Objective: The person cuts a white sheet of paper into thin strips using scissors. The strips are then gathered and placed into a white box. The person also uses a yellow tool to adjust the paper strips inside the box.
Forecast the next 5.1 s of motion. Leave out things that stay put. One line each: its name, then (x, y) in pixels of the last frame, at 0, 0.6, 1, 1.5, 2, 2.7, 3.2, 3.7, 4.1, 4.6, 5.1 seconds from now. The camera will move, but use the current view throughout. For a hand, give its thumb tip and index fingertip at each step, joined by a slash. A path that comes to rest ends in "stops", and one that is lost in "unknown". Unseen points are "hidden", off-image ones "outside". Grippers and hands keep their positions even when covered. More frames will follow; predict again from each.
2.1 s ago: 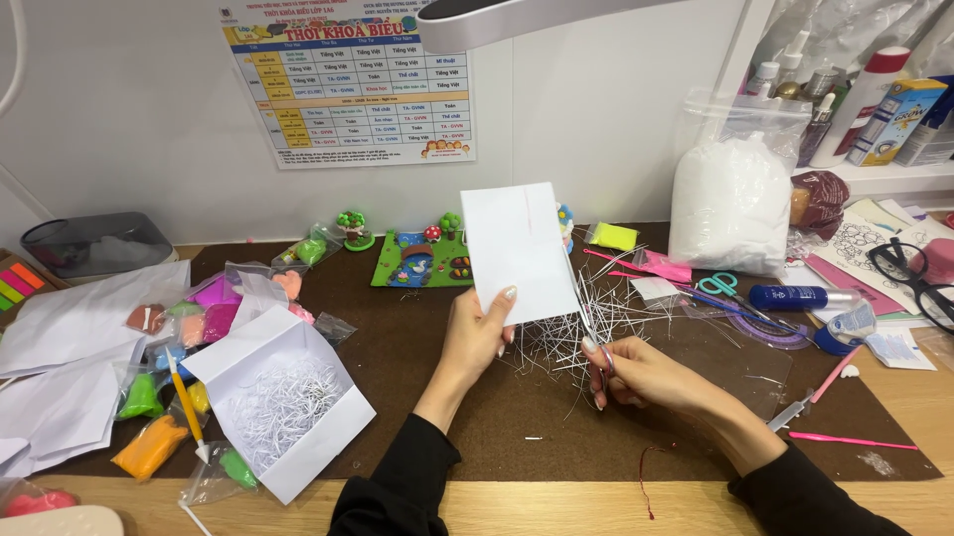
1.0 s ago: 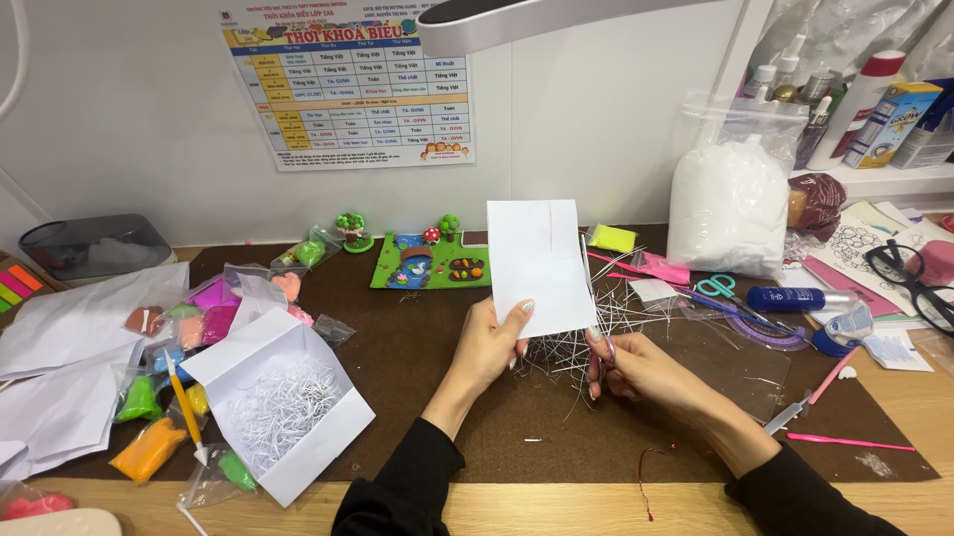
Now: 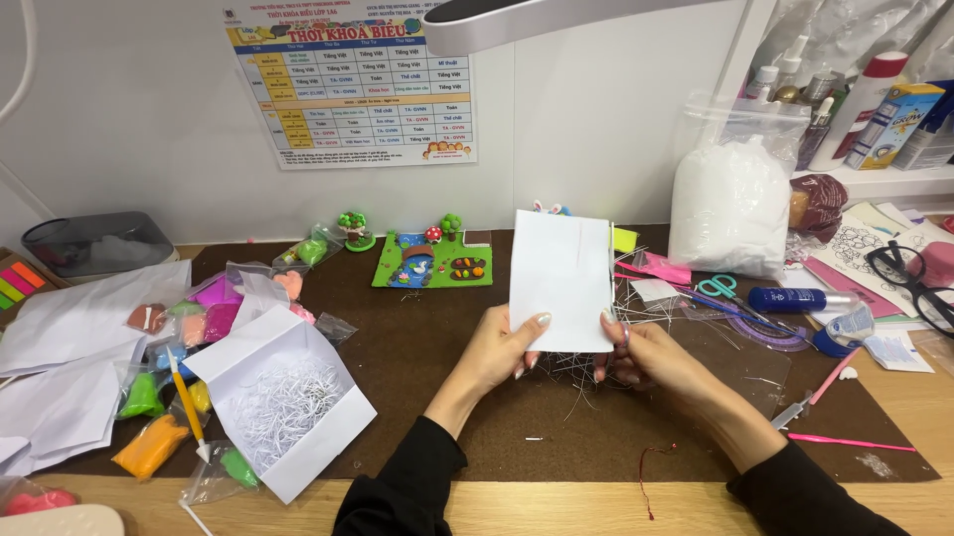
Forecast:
white sheet of paper: (560, 281) (564, 283) (557, 280) (567, 288) (575, 296) (569, 280) (569, 286) (560, 291) (554, 284) stops
metal scissors with purple handles: (614, 310) (617, 303) (610, 303) (620, 301) (629, 297) (621, 291) (624, 291) (616, 296) stops
left hand: (547, 317)/(544, 342) (547, 316)/(545, 338) (543, 313)/(541, 337) (552, 323)/(550, 346) (561, 331)/(556, 352) (556, 319)/(546, 339) (584, 339)/(574, 369) (578, 344)/(571, 371) (573, 336)/(567, 362) stops
right hand: (600, 314)/(606, 362) (606, 300)/(600, 356) (607, 306)/(597, 365) (603, 308)/(603, 354) (616, 303)/(616, 345) (595, 331)/(609, 345) (595, 331)/(610, 343) (590, 339)/(608, 349) (594, 339)/(603, 352) stops

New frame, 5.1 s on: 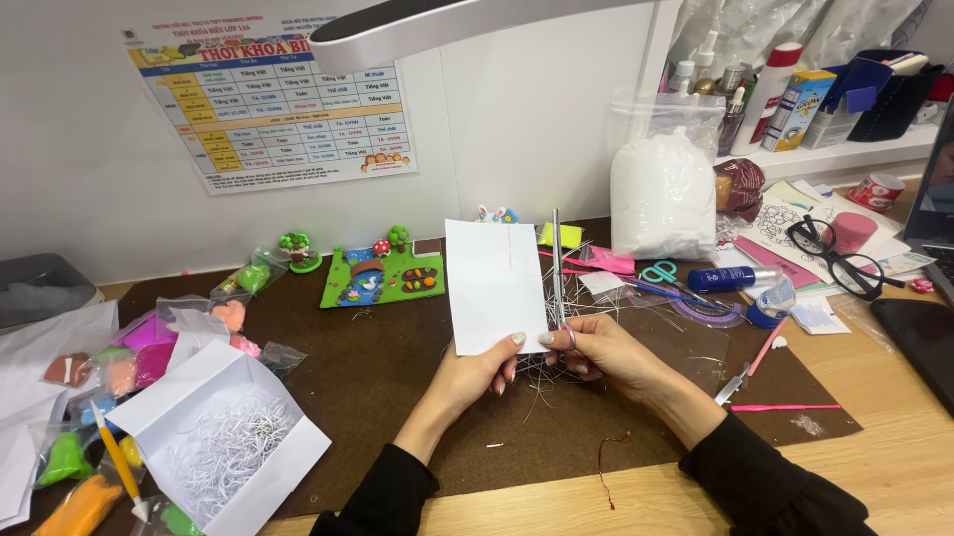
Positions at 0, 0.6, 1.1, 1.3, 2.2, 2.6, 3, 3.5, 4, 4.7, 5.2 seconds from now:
white sheet of paper: (496, 287) (492, 283) (438, 262) (433, 258) (442, 258) (440, 259) (437, 262) (453, 270) (459, 271) (439, 262) (439, 261)
metal scissors with purple handles: (558, 295) (564, 291) (534, 328) (521, 342) (521, 343) (520, 342) (522, 343) (527, 336) (530, 338) (522, 340) (521, 337)
left hand: (520, 337)/(515, 366) (520, 334)/(515, 361) (483, 301)/(487, 303) (474, 302)/(480, 289) (479, 305)/(478, 281) (478, 304)/(481, 284) (476, 303)/(481, 287) (491, 310)/(501, 303) (495, 315)/(502, 299) (478, 304)/(486, 291) (477, 304)/(484, 288)
right hand: (544, 340)/(549, 353) (547, 337)/(552, 353) (532, 328)/(522, 387) (519, 358)/(529, 414) (516, 364)/(537, 410) (518, 364)/(538, 412) (519, 366)/(541, 407) (521, 360)/(533, 402) (525, 349)/(541, 400) (518, 362)/(538, 411) (519, 361)/(539, 410)

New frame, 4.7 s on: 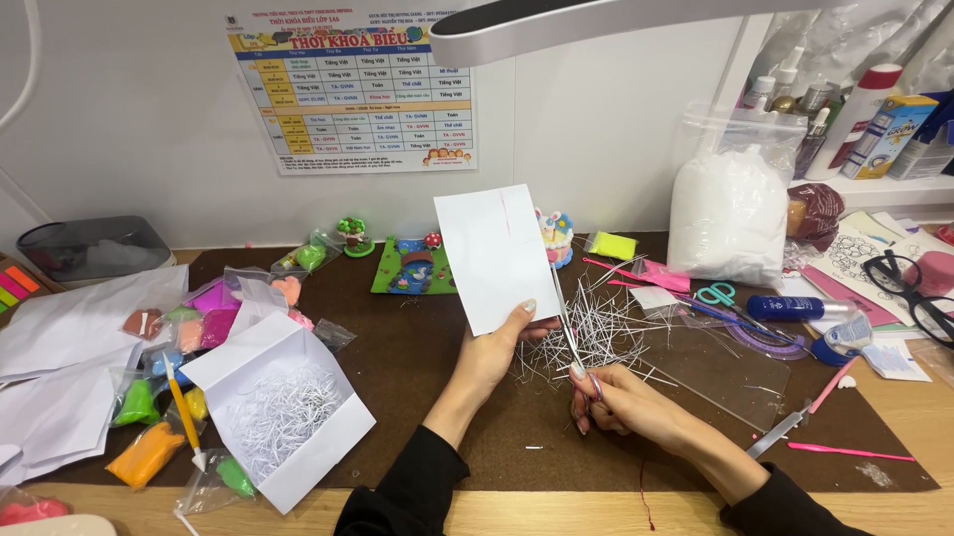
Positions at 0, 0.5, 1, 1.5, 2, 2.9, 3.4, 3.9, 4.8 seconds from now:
white sheet of paper: (496, 259) (497, 258) (498, 257) (497, 258) (521, 270) (499, 258) (501, 258) (496, 260) (515, 267)
left hand: (532, 304)/(540, 293) (532, 304)/(538, 290) (533, 305)/(541, 291) (533, 304)/(541, 291) (551, 320)/(556, 305) (533, 305)/(539, 290) (533, 305)/(541, 292) (531, 306)/(533, 288) (544, 315)/(548, 296)

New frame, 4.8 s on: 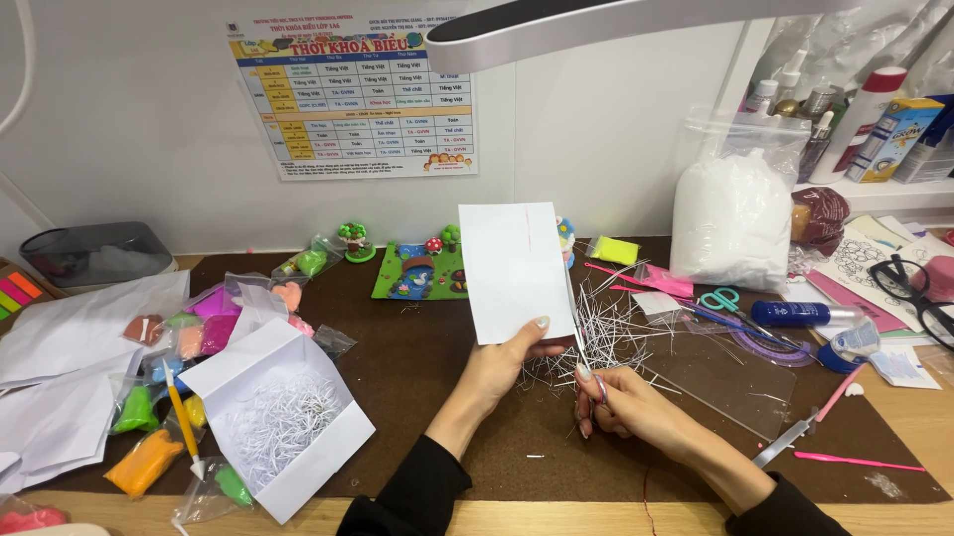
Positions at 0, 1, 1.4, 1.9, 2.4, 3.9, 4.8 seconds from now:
white sheet of paper: (516, 272) (532, 282) (542, 287) (551, 293) (563, 300) (505, 268) (505, 267)
metal scissors with purple handles: (583, 353) (593, 345) (599, 339) (606, 333) (614, 325) (575, 350) (576, 354)
left hand: (545, 321)/(549, 302) (560, 332)/(569, 319) (565, 339)/(571, 323) (574, 347)/(576, 323) (598, 353)/(584, 338) (534, 317)/(525, 290) (537, 316)/(529, 291)
right hand: (575, 368)/(585, 420) (584, 358)/(591, 403) (589, 351)/(592, 396) (594, 344)/(601, 388) (600, 338)/(599, 380) (577, 371)/(578, 421) (572, 377)/(581, 424)

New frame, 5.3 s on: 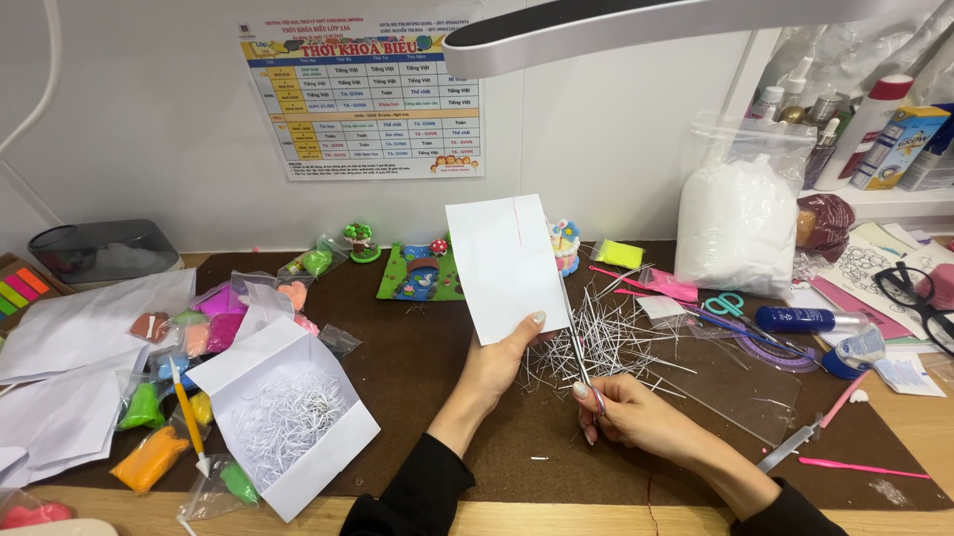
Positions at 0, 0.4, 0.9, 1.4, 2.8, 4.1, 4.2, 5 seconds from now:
white sheet of paper: (508, 268) (512, 270) (520, 273) (523, 277) (566, 304) (577, 310) stops
metal scissors with purple handles: (580, 359) (583, 359) (589, 356) (587, 354) (619, 329) (636, 310) stops
left hand: (541, 316)/(535, 291) (545, 320)/(543, 295) (550, 325)/(553, 301) (555, 327)/(557, 304) (608, 356)/(595, 342) (609, 366)/(596, 346) (616, 367)/(602, 347) (619, 372)/(609, 352)
right hand: (575, 387)/(589, 424) (577, 378)/(585, 424) (586, 377)/(591, 421) (579, 372)/(591, 416) (607, 343)/(606, 386) (628, 310)/(616, 365) (625, 313)/(616, 365) (616, 326)/(619, 365)

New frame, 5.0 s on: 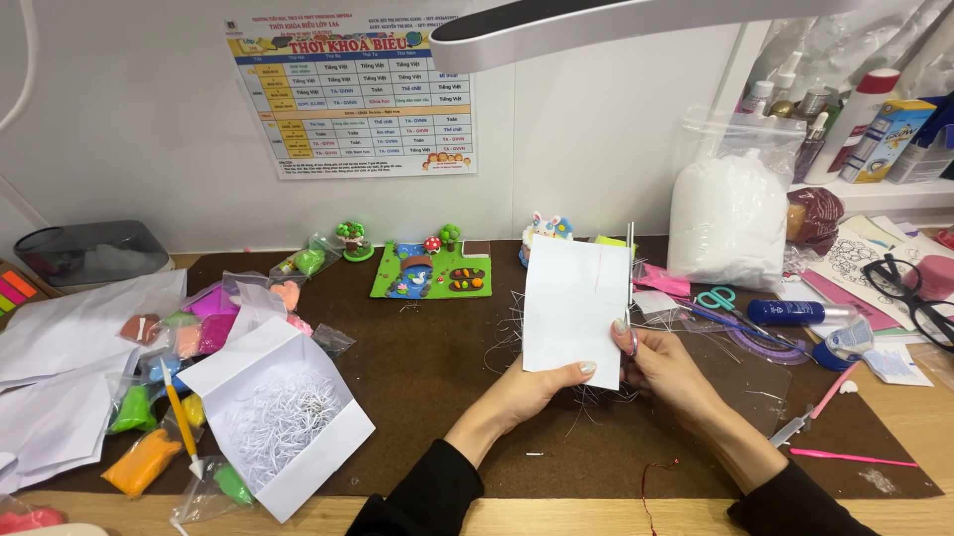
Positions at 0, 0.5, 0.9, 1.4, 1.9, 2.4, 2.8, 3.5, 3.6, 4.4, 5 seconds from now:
white sheet of paper: (575, 311) (502, 262) (501, 262) (501, 262) (497, 263) (503, 267) (510, 269) (522, 275) (521, 276) (554, 292) (565, 300)
metal scissors with purple handles: (628, 307) (574, 346) (576, 351) (576, 353) (575, 352) (577, 348) (579, 349) (584, 345) (585, 346) (606, 328) (616, 313)
left hand: (613, 366)/(603, 347) (533, 312)/(525, 283) (534, 312)/(526, 286) (534, 312)/(527, 286) (534, 312)/(524, 286) (538, 316)/(531, 292) (540, 318)/(533, 295) (552, 325)/(550, 305) (552, 326)/(550, 305) (576, 347)/(579, 321) (607, 354)/(599, 340)
right hand: (610, 321)/(613, 360) (582, 364)/(579, 417) (576, 373)/(583, 415) (574, 376)/(583, 414) (570, 378)/(586, 415) (573, 370)/(587, 417) (578, 369)/(588, 415) (576, 362)/(591, 405) (575, 363)/(590, 404) (594, 341)/(596, 386) (603, 329)/(601, 374)

